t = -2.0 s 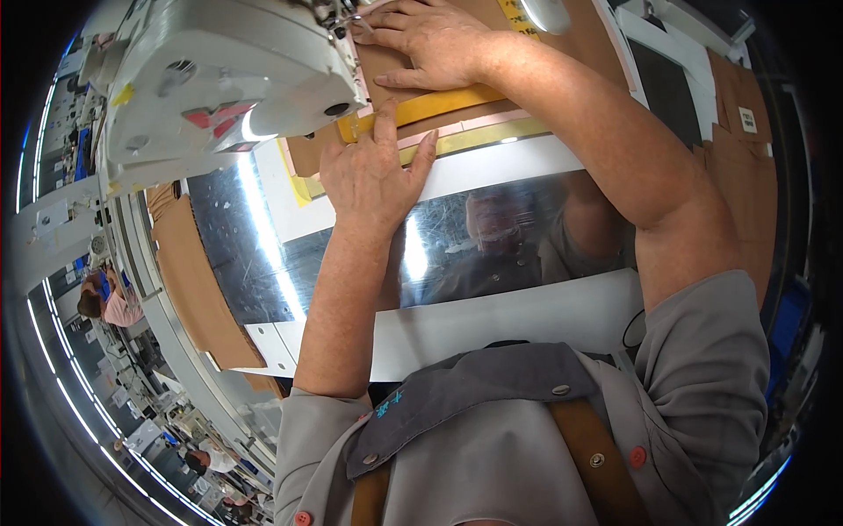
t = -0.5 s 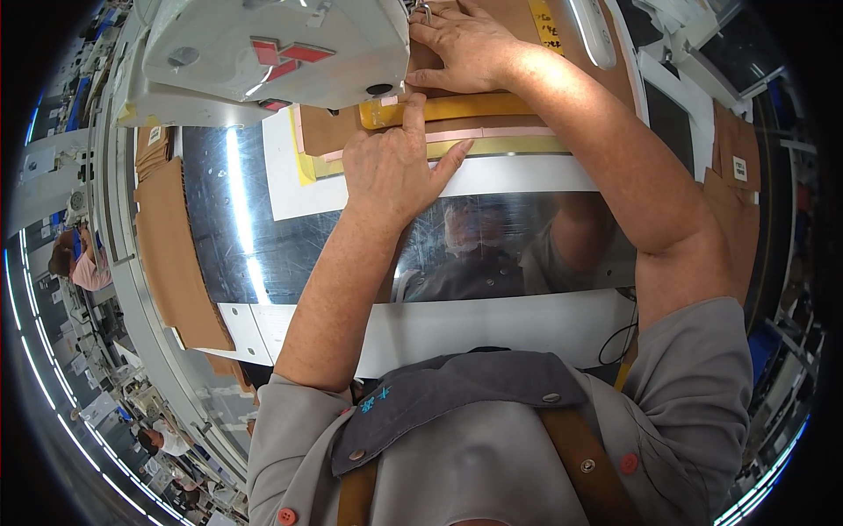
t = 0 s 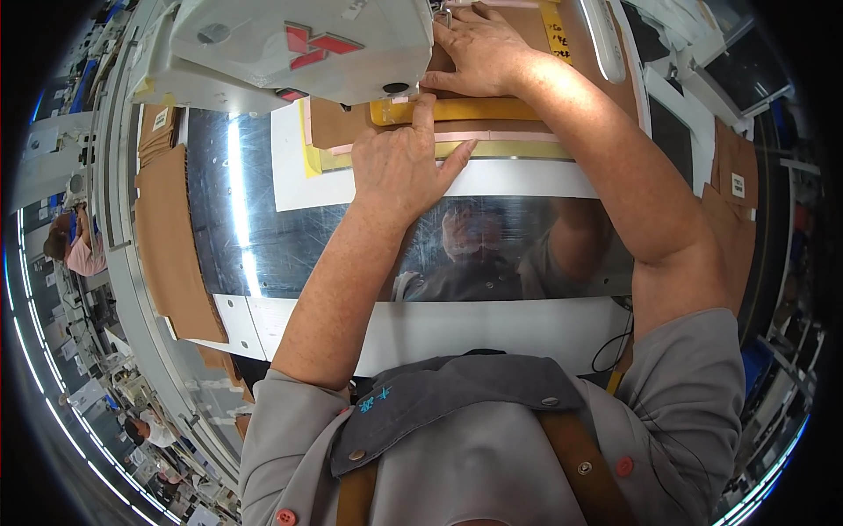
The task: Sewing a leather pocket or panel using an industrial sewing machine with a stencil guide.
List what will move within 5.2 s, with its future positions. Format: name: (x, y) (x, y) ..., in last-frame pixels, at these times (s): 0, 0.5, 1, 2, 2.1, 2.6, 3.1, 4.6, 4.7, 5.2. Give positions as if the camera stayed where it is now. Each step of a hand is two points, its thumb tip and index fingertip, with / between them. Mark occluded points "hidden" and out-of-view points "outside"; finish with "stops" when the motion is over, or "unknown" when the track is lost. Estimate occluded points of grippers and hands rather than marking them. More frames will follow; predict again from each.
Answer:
brown fabric panel with labeled pocket: (472, 76) (475, 74) (474, 82) (476, 119) (476, 125) (480, 148) (478, 165) (481, 155) stops
yellow stencil frame: (468, 55) (471, 51) (470, 57) (477, 97) (478, 103) (479, 125) (480, 144) stops
left hand: (468, 142)/(420, 100) (470, 140)/(423, 99) (473, 149)/(427, 107) (475, 207)/(438, 150) (474, 215)/(436, 155) (473, 247)/(437, 181) (471, 264)/(437, 203) (450, 171)/(425, 108) stops
right hand: (424, 80)/(427, 21) (423, 69)/(425, 24) (425, 75)/(416, 24) (431, 102)/(420, 61) (433, 105)/(422, 65) (438, 128)/(425, 93) (436, 148)/(426, 112) (505, 162)/(519, 113) (504, 163)/(526, 113) (505, 163)/(537, 109)

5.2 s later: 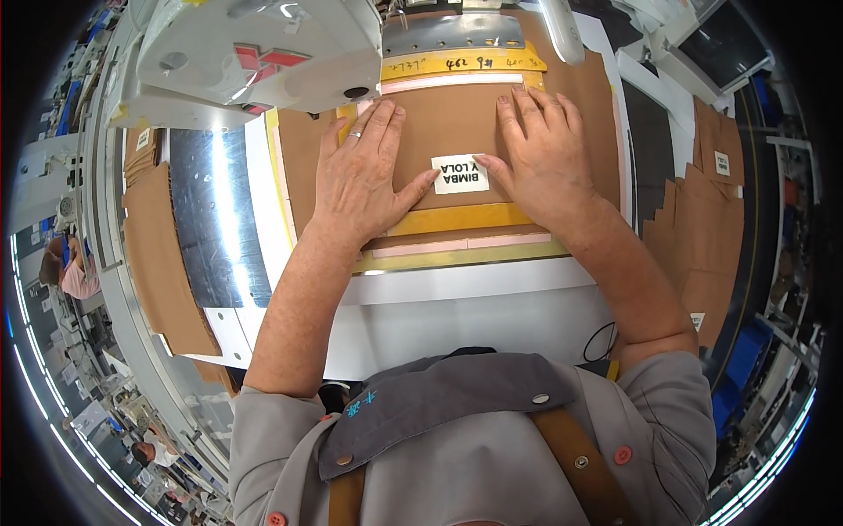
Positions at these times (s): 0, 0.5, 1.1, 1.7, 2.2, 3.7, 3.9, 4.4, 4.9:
brown fabric panel with labeled pocket: (452, 153) (450, 152) (432, 150) (403, 151) (382, 153) (341, 173) (342, 174) (344, 172) (336, 173)
yellow stencil frame: (448, 139) (446, 139) (427, 139) (396, 140) (374, 143) (325, 167) stops
left hand: (427, 170)/(397, 112) (428, 167)/(398, 110) (407, 160)/(373, 115) (389, 162)/(354, 112) (385, 165)/(362, 109) (381, 158)/(381, 110) (381, 158)/(381, 110) (384, 157)/(383, 110) (388, 166)/(387, 113)
right hand: (479, 158)/(507, 101) (480, 158)/(493, 104) (450, 157)/(460, 96) (436, 157)/(451, 100) (422, 156)/(433, 102) (403, 177)/(395, 137) (403, 178)/(396, 139) (402, 178)/(397, 136) (407, 206)/(408, 177)

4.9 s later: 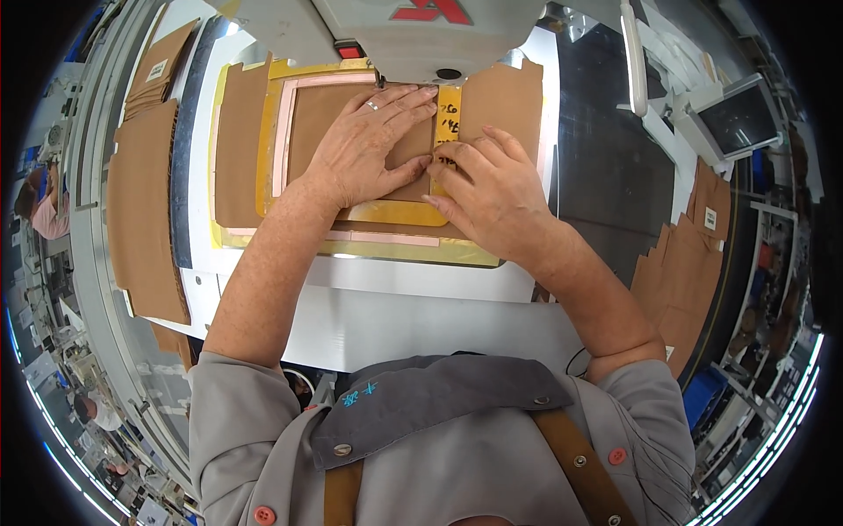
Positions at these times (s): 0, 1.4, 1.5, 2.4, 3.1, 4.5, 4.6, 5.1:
brown fabric panel with labeled pocket: (369, 151) (372, 144) (373, 141) (373, 110) (375, 85) (393, 61) (388, 65) (487, 69)
yellow stencil frame: (360, 142) (359, 134) (361, 131) (366, 99) (368, 74) (394, 47) (387, 47) (491, 62)
left hand: (420, 157)/(433, 105) (425, 151)/(431, 104) (425, 147)/(431, 103) (407, 141)/(426, 99) (424, 130)/(424, 99) outside outside unknown
right hand: (435, 200)/(444, 172) (445, 211)/(441, 200) (444, 208)/(440, 197) (440, 173)/(447, 153) (455, 133)/(452, 107) (456, 121)/(453, 90) (449, 121)/(446, 91) (549, 137)/(548, 114)

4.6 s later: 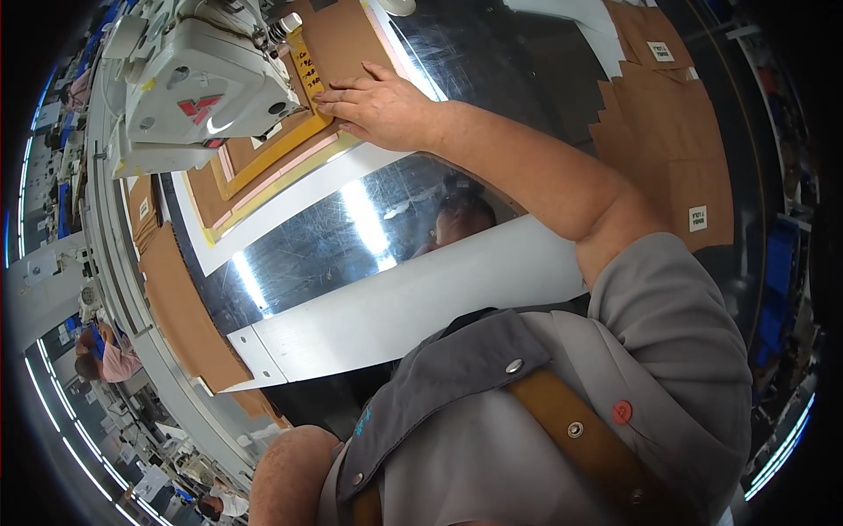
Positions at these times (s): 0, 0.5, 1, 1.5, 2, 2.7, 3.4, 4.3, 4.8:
brown fabric panel with labeled pocket: (279, 116) (344, 68) (353, 59) (357, 60) (364, 56) (386, 192) (388, 187) (649, 170) (653, 173)
yellow stencil frame: (263, 108) (333, 64) (343, 51) stops
right hand: (344, 125)/(329, 105) (431, 79)/(418, 63) (461, 66)/(463, 37) (458, 58)/(476, 51) (453, 44)/(474, 54) (526, 179)/(551, 181) (519, 167)/(539, 170) (736, 226)/(743, 226) (636, 66)/(640, 62)

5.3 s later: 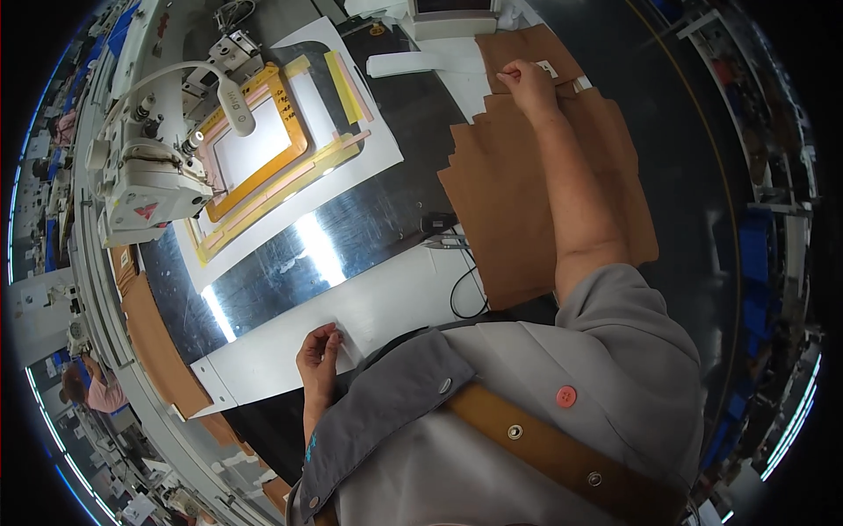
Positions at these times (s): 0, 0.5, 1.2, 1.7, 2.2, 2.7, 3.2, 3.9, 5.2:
white interfacing strip: hidden hidden hidden (397, 65) (393, 66) (390, 64) (387, 62) (403, 63) (329, 238)
left hand: (335, 335)/(334, 327) (332, 328)/(333, 325) (332, 325)/(333, 327) (334, 324)/(336, 326) (336, 324)/(338, 325) (338, 324)/(340, 324) (340, 324)/(342, 323) (342, 324)/(343, 322) (311, 246)/(315, 242)
right hand: (497, 75)/(505, 73) (489, 74)/(495, 80) (499, 97)/(505, 95) (422, 76)/(419, 64) (413, 68)/(416, 66) (403, 63)/(407, 62) (396, 66)/(396, 62) (400, 60)/(404, 54) (332, 230)/(339, 230)

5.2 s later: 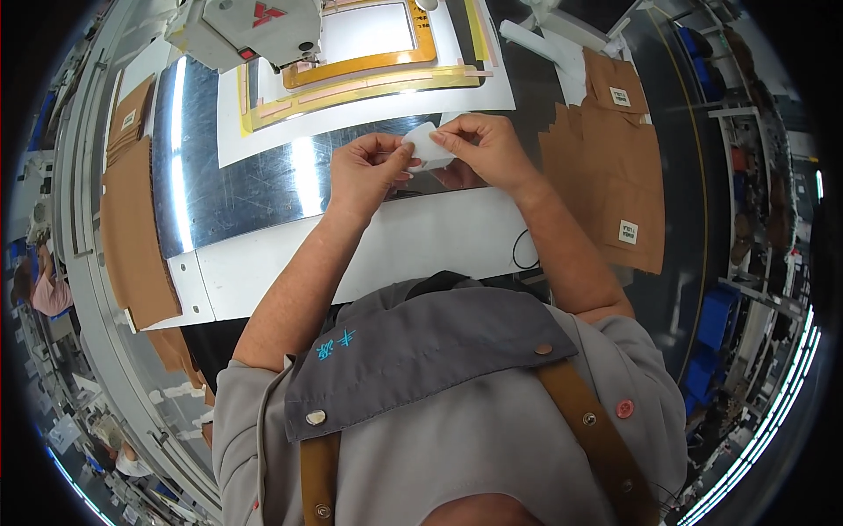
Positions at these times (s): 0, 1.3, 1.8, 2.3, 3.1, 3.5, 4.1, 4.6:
white interfacing strip: (427, 146) (365, 147) (349, 97) (368, 86) (379, 82) (379, 82) (375, 81) (370, 80)
left hand: (405, 146)/(405, 146) (343, 153)/(337, 147) (297, 111)/(287, 103) (366, 142)/(331, 93) (371, 130)/(332, 85) (368, 130)/(328, 87) (366, 128)/(327, 87) (365, 123)/(328, 79)
right hand: (436, 139)/(436, 143) (374, 146)/(368, 128) (407, 89)/(418, 91) (422, 83)/(430, 85) (433, 76)/(442, 70) (435, 70)/(442, 66) (424, 98)/(427, 78) (379, 112)/(403, 67)

